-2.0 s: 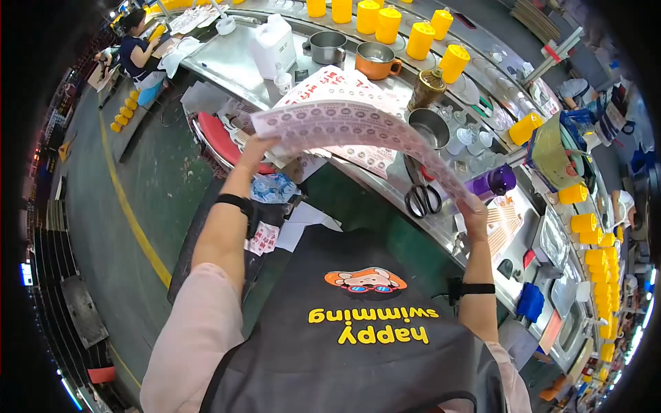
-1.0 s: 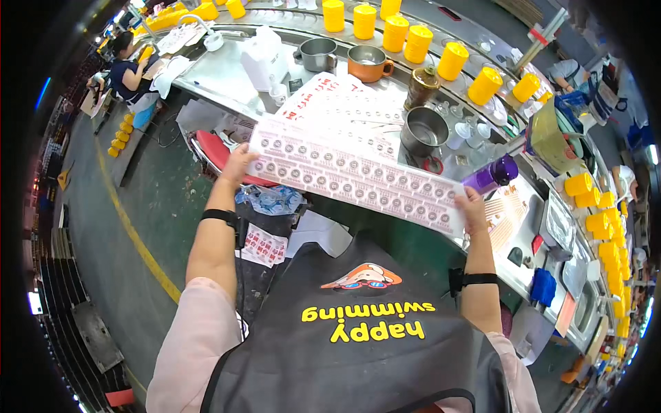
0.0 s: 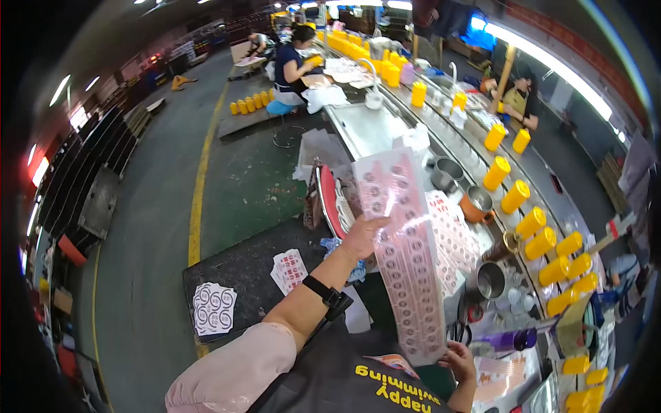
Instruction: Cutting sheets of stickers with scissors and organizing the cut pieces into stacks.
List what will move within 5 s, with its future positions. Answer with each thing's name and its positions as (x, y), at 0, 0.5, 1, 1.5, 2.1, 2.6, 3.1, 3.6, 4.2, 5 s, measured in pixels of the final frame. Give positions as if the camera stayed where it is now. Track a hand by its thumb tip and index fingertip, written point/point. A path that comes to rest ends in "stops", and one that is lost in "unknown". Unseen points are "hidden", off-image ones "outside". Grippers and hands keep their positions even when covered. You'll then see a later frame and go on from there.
stack of long pink sticker sheets: (407, 258) (487, 273) (514, 255) (518, 254) (486, 259) (450, 244) (450, 261) (438, 262) (393, 285) (444, 357)
left hand: (386, 227)/(391, 214) (483, 269)/(489, 253) (502, 261)/(506, 252) (509, 263)/(514, 253) (489, 250)/(491, 245) (427, 217)/(431, 216) (381, 185)/(388, 177) (348, 197)/(356, 191) (313, 237)/(319, 235) (392, 250)/(397, 242)
right hand: (452, 350)/(454, 338) (498, 276)/(506, 263) (504, 284)/(509, 271) (499, 278)/(503, 271) (472, 303)/(474, 295) (487, 337)/(490, 324) (501, 363)/(511, 352) (506, 343)/(507, 339) (480, 324)/(481, 309) outside

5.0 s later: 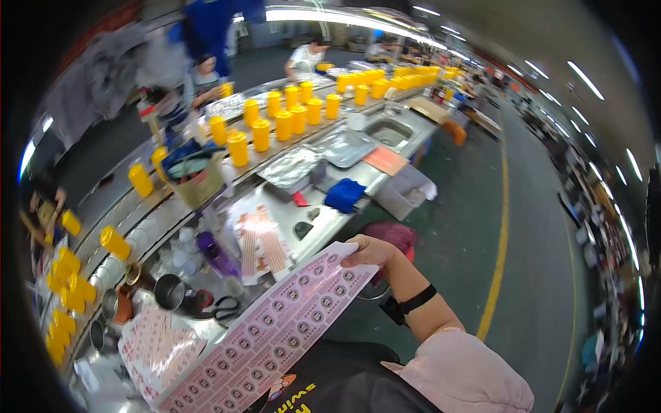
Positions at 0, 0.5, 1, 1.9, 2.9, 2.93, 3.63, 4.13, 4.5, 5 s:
stack of long pink sticker sheets: (258, 346) (272, 326) (267, 326) (287, 315) (205, 282) (197, 284) (141, 318) (133, 309) (156, 353) (203, 387)
left hand: outside/(182, 404) (181, 391)/(179, 383) (190, 402)/(187, 395) (182, 355)/(182, 343) (239, 379)/(238, 366) (238, 377)/(237, 364) (151, 342)/(150, 336) (157, 347)/(156, 343) outside outside
right hand: (343, 267)/(331, 260) (366, 273)/(355, 264) (349, 269)/(336, 260) (392, 264)/(377, 253) (218, 238)/(214, 206) (198, 236)/(193, 203) (134, 314)/(125, 303) (141, 317)/(130, 306) (134, 308)/(125, 295) (183, 349)/(180, 347)

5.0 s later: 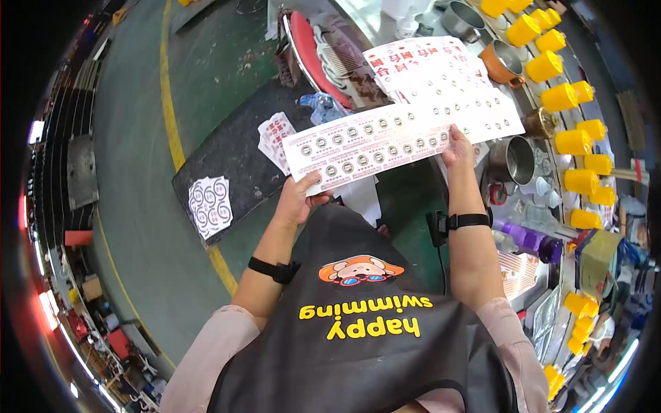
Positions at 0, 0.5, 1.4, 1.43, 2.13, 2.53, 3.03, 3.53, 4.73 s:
stack of long pink sticker sheets: (408, 134) (388, 143) (384, 146) (384, 146) (389, 167) (388, 170) (387, 172) (387, 175) (384, 176)
large black scissors: hidden hidden (481, 214) (477, 224) (414, 204) stops
left hand: (314, 174)/(322, 170) (317, 178)/(321, 179) (294, 179)/(296, 179) (293, 180)/(295, 180) (290, 193)/(291, 191) (291, 195)/(292, 194) (291, 197)/(292, 196) stops
right hand: (449, 124)/(448, 119) (455, 164)/(454, 164) (472, 237)/(482, 232) (468, 241)/(477, 239) (417, 222)/(408, 227) (417, 220)/(407, 227) (419, 217)/(409, 231) (422, 217)/(420, 234) (425, 215)/(426, 232)

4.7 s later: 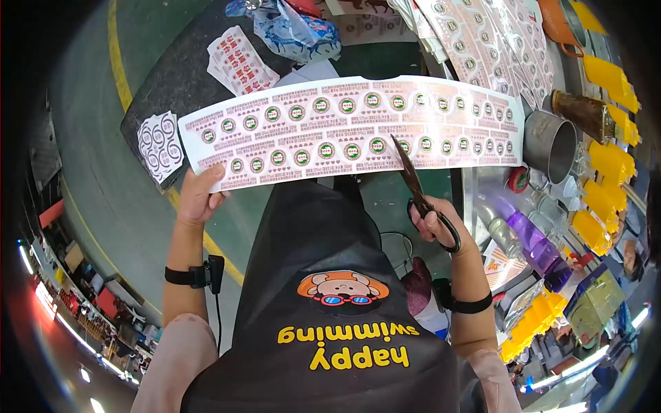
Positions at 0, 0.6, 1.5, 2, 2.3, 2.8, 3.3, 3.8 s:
stack of long pink sticker sheets: (372, 124) (363, 134) (358, 139) stops
large black scissors: (420, 199) (416, 202) (409, 201) (404, 196) (403, 193) (404, 188) (405, 190) (406, 192)
left hand: (221, 165)/(228, 160) (211, 162)/(217, 150) (215, 167)/(219, 153) (218, 170)/(223, 160) (218, 170)/(224, 163) (217, 169)/(224, 161) (216, 167)/(222, 163) (211, 161)/(219, 156)
right hand: (429, 211)/(423, 223) (435, 220)/(424, 228) (438, 216)/(414, 230) (429, 210)/(403, 228) (425, 207)/(402, 226) (427, 200)/(406, 217) (420, 205)/(416, 219) (422, 205)/(417, 218)

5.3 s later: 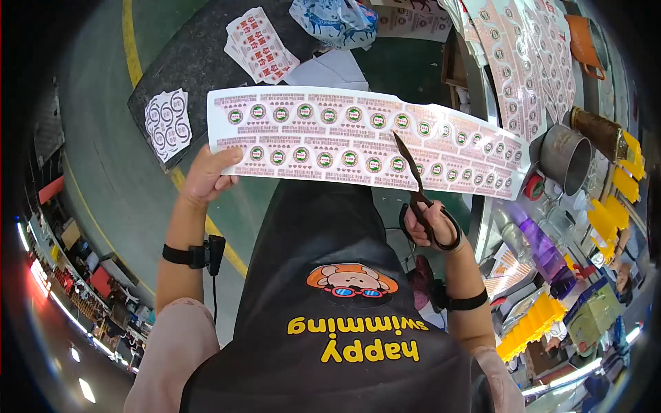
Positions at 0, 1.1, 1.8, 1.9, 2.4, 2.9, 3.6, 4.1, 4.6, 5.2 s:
stack of long pink sticker sheets: (382, 141) (391, 142) (392, 144) (393, 144) (392, 155) (391, 188) (594, 109) (490, 145) (475, 163) (480, 173)
large black scissors: (419, 194) (405, 192) (403, 195) (402, 193) (402, 205) (401, 275) (514, 267) (456, 208) (454, 238) (501, 250)
left hand: (240, 150)/(246, 146) (243, 166)/(249, 157) (245, 167)/(250, 160) (246, 169)/(252, 162) (239, 178)/(245, 170) (157, 227)/(168, 188) (304, 234)/(323, 186) (380, 259)/(389, 247) (469, 148)/(465, 150) (453, 172)/(457, 165)
right hand: (434, 205)/(416, 228) (424, 206)/(394, 223) (409, 209)/(392, 224) (411, 211)/(389, 220) (417, 229)/(382, 227) (395, 305)/(381, 291) (487, 279)/(468, 251) (421, 211)/(425, 190) (428, 246)/(433, 225) (479, 252)/(473, 244)

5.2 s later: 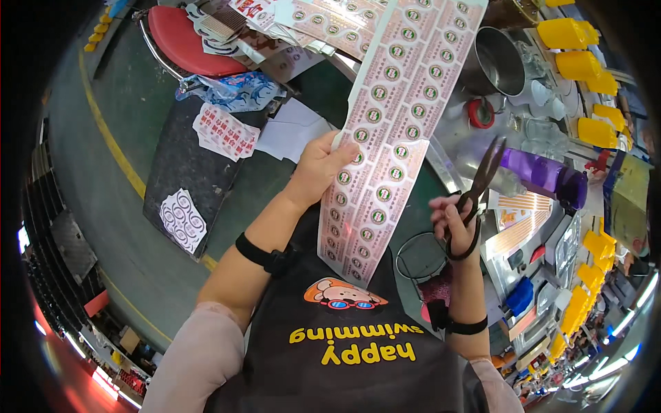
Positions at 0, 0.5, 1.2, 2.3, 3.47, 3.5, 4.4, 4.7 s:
stack of long pink sticker sheets: (388, 134) (393, 141) (359, 136) (377, 181) (295, 160) (289, 158) (284, 163) (288, 139)
large black scissors: (474, 193) (471, 188) (443, 225) (410, 225) hidden hidden hidden hidden
left hand: (357, 149)/(366, 141) (352, 162)/(362, 152) (315, 152)/(331, 143) (342, 182)/(352, 177) (269, 169)/(271, 148) (262, 171)/(264, 149) (231, 141)/(226, 120) (231, 139)/(246, 106)
right hand: (448, 208)/(441, 203) (428, 209)/(435, 187) (460, 248)/(439, 245) (428, 238)/(408, 254) (240, 223)/(222, 219) (230, 226)/(212, 223) (186, 227)/(178, 224) (368, 202)/(356, 195)

